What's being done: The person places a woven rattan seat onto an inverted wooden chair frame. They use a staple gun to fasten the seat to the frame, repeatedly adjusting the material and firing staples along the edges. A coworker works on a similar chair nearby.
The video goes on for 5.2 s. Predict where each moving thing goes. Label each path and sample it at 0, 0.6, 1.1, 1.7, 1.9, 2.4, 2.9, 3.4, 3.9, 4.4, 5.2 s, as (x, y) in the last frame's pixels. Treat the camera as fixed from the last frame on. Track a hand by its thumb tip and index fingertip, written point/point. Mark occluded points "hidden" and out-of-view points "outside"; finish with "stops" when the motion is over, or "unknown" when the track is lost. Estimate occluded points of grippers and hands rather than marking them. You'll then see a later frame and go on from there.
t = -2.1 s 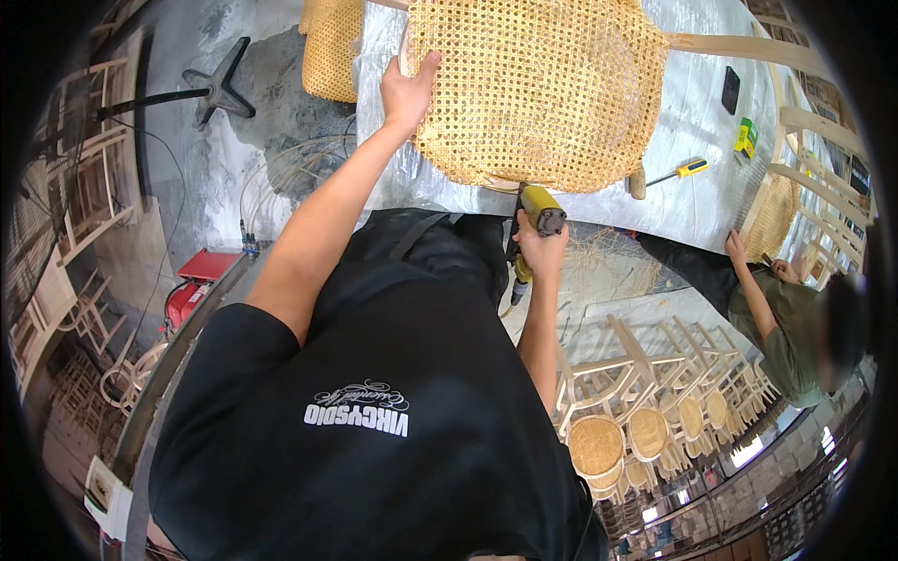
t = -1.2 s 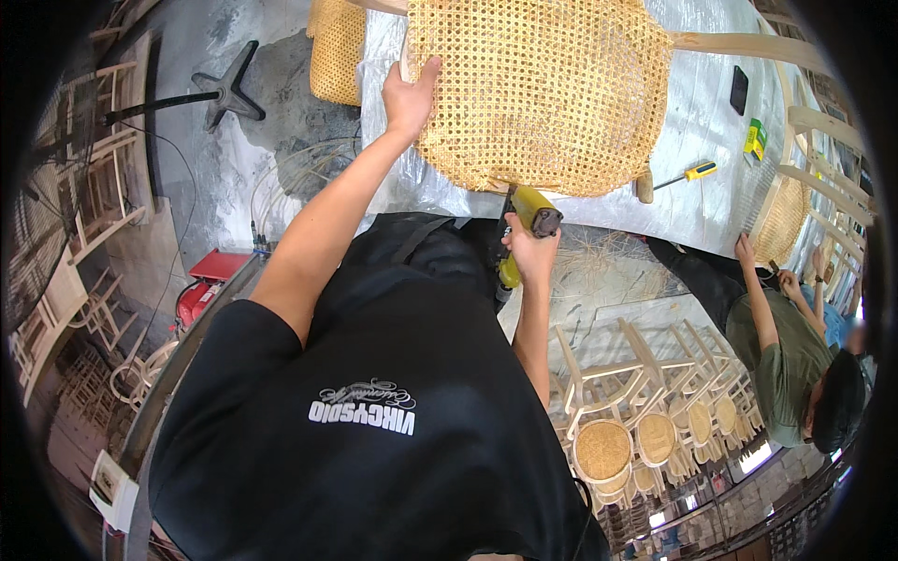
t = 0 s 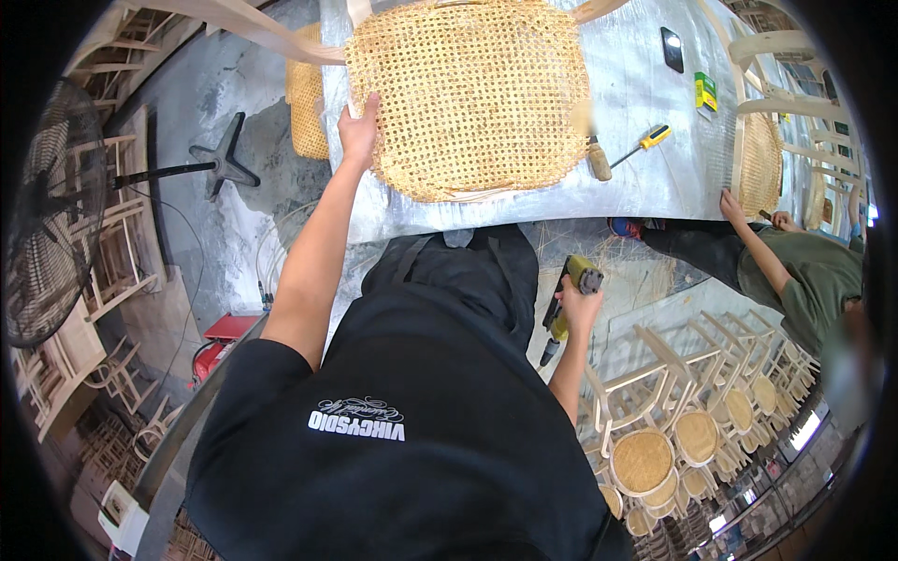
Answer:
yellow-green pneumatic staple gun: (577, 282) (632, 205) (609, 100) (609, 114) (608, 108) (612, 117) stops
wooden-handled chisel: (598, 158) (598, 158) (598, 158) (598, 158) (598, 158) (598, 158) (598, 158) (598, 158) (598, 158) (598, 158) (614, 169)
left hand: (376, 92)/(368, 95) (471, 204)/(470, 194) (455, 264)/(453, 263) (435, 302)/(429, 304) (440, 219)/(437, 220) (545, 127)/(540, 93) (385, 117)/(349, 94) (391, 124)/(367, 89) (477, 123)/(475, 89) (567, 123)/(562, 84) (569, 121)/(563, 84)
right hand: (567, 274)/(568, 277) (618, 203)/(635, 185) (594, 107)/(603, 72) (587, 123)/(589, 91) (594, 121)/(595, 100) (554, 84)/(564, 82) (559, 85)/(562, 78) (559, 93)/(559, 63) (562, 108)/(557, 71) (585, 114)/(589, 87) (615, 170)/(614, 166)

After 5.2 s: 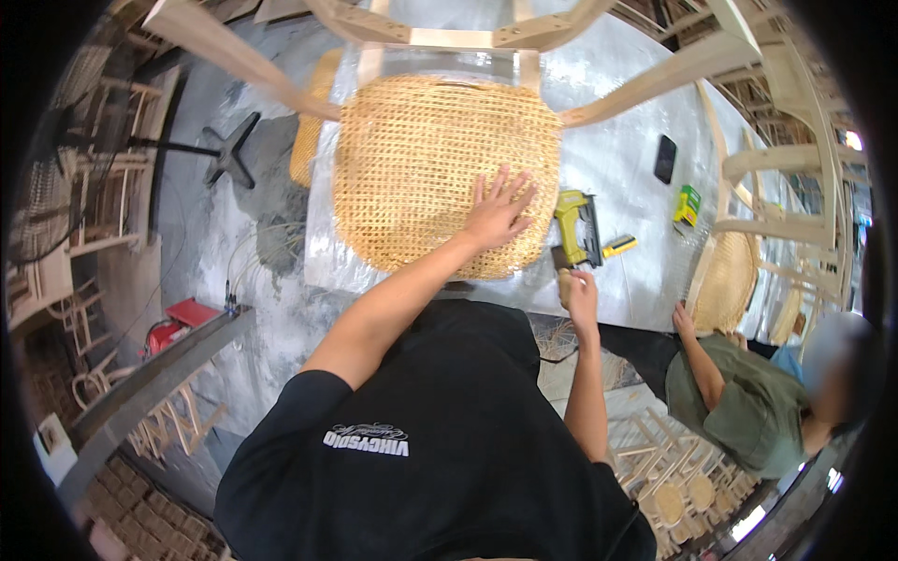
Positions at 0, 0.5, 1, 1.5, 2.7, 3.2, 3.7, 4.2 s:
wooden-handled chisel: (564, 275) (573, 233) (568, 203) (562, 194) (547, 182) (555, 207) (550, 200) (557, 189)
left hand: (533, 221)/(538, 183) (534, 219)/(539, 183) (534, 217)/(538, 183) (405, 157)/(368, 130) (371, 163)/(355, 162) stops
right hand: (567, 274)/(569, 269) (574, 245)/(584, 234) (569, 214)/(579, 205) (563, 205)/(577, 204) (552, 190)/(561, 193) (560, 219)/(571, 226) (554, 225)/(562, 230) (558, 210)/(570, 212)

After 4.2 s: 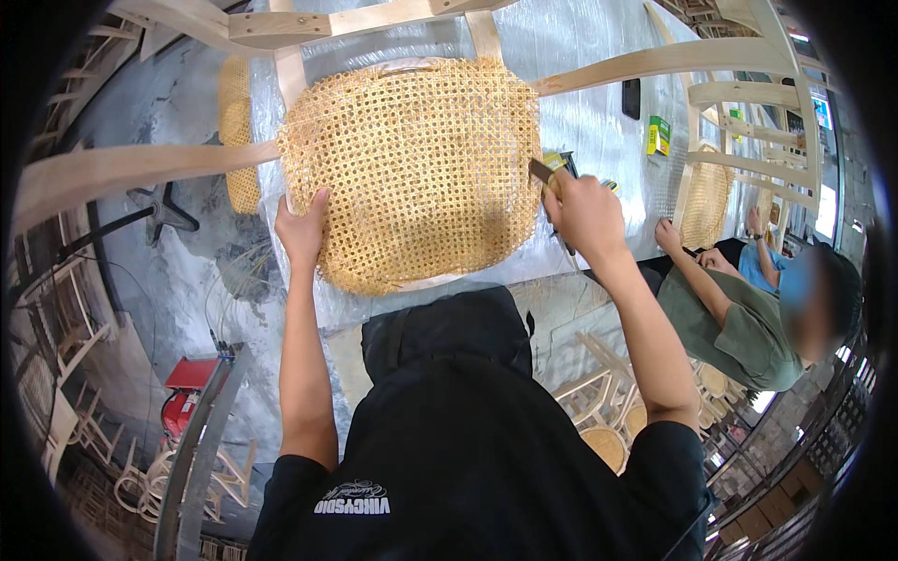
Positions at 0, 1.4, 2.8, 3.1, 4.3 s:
wooden-handled chisel: (550, 178) (547, 208) (556, 166) (545, 154) (538, 146)
right hand: (550, 193)/(563, 192) (550, 211)/(557, 213) (554, 181)/(564, 180) (548, 165)/(557, 163) (549, 158)/(549, 157)

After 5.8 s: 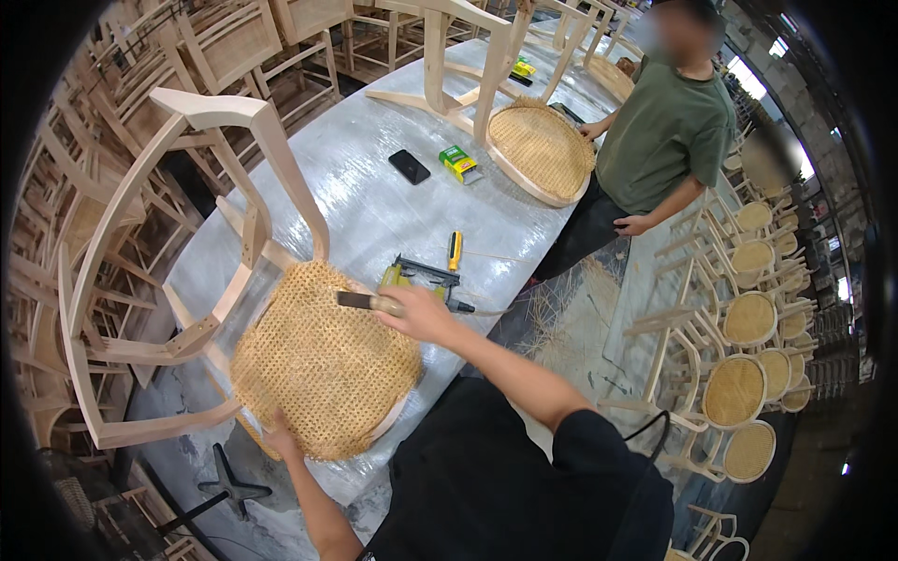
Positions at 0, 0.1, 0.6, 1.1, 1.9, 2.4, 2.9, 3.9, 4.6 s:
yellow-green pneumatic staple gun: (417, 280) (417, 280) (417, 280) (417, 280) (417, 280) (417, 280) (417, 280) (444, 292) (443, 293)
wooden-handled chisel: (370, 302) (415, 310) (430, 310) (443, 291) (442, 304) (442, 259) (418, 242) (411, 248) (411, 248)
left hand: (276, 403)/(264, 406) (278, 397)/(263, 398) (275, 392)/(264, 398) (270, 396)/(269, 399) (276, 398)/(267, 407) (273, 401)/(262, 407) (273, 404)/(263, 411) (275, 408)/(264, 420) (380, 319)/(362, 301)
right hand: (379, 312)/(381, 295) (415, 321)/(421, 308) (427, 320)/(431, 310) (434, 302)/(436, 292) (447, 309)/(454, 303) (445, 272)/(453, 258) (427, 257)/(430, 243) (436, 304)/(447, 298) (445, 303)/(446, 294)

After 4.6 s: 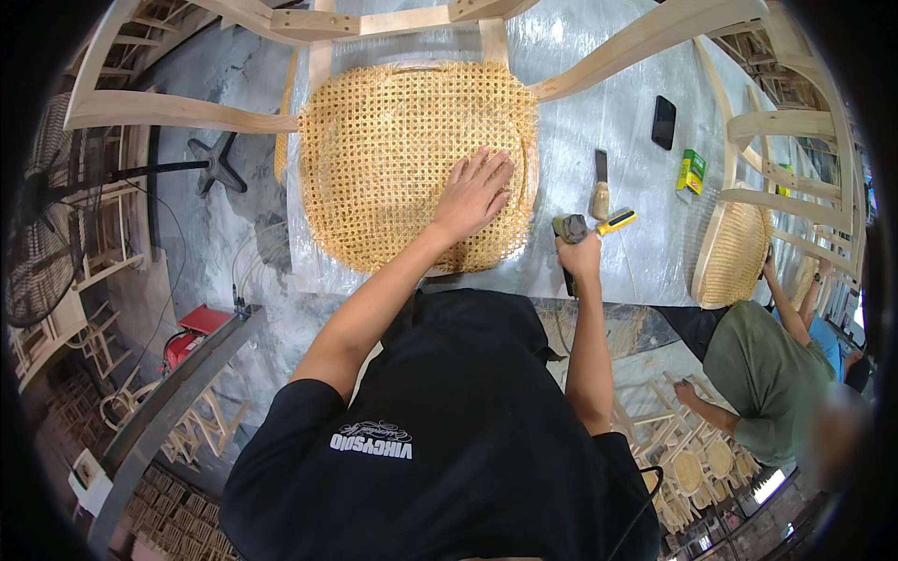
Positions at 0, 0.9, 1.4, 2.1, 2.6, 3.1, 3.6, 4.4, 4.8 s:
yellow-green pneumatic staple gun: (570, 236) (568, 240) (566, 201) stops
left hand: (507, 193)/(512, 162) (513, 202)/(515, 168) (468, 211)/(470, 177) (493, 190)/(497, 156) (504, 193)/(510, 159) (513, 194)/(517, 156) (515, 198)/(518, 156) (535, 204)/(522, 153) (536, 206)/(521, 155)
right hand: (558, 238)/(566, 232) (556, 238)/(561, 234) (558, 207)/(590, 177) (508, 163)/(540, 147) (514, 161)/(533, 151) (520, 158)/(534, 148) (521, 161)/(532, 149) (584, 191)/(592, 187) (550, 200)/(574, 182)

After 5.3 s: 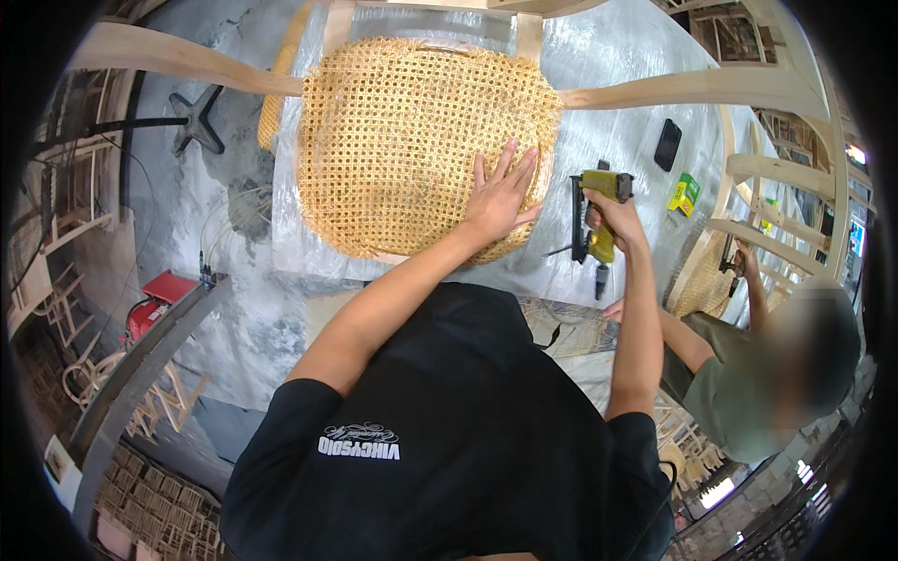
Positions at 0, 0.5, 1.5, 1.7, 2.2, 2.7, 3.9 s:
yellow-green pneumatic staple gun: (598, 206) (571, 181) (568, 175) (567, 176) (569, 169) (558, 163) (559, 195)
left hand: (542, 208)/(535, 155) (544, 211)/(540, 159) (541, 212)/(541, 164) (541, 211)/(540, 163) (543, 209)/(540, 162) (539, 209)/(540, 162) (524, 195)/(537, 166)
right hand: (583, 197)/(586, 197) (590, 200)/(560, 159) (590, 200)/(551, 155) (588, 202)/(552, 155) (594, 194)/(557, 147) (587, 190)/(551, 149) (574, 222)/(555, 171)

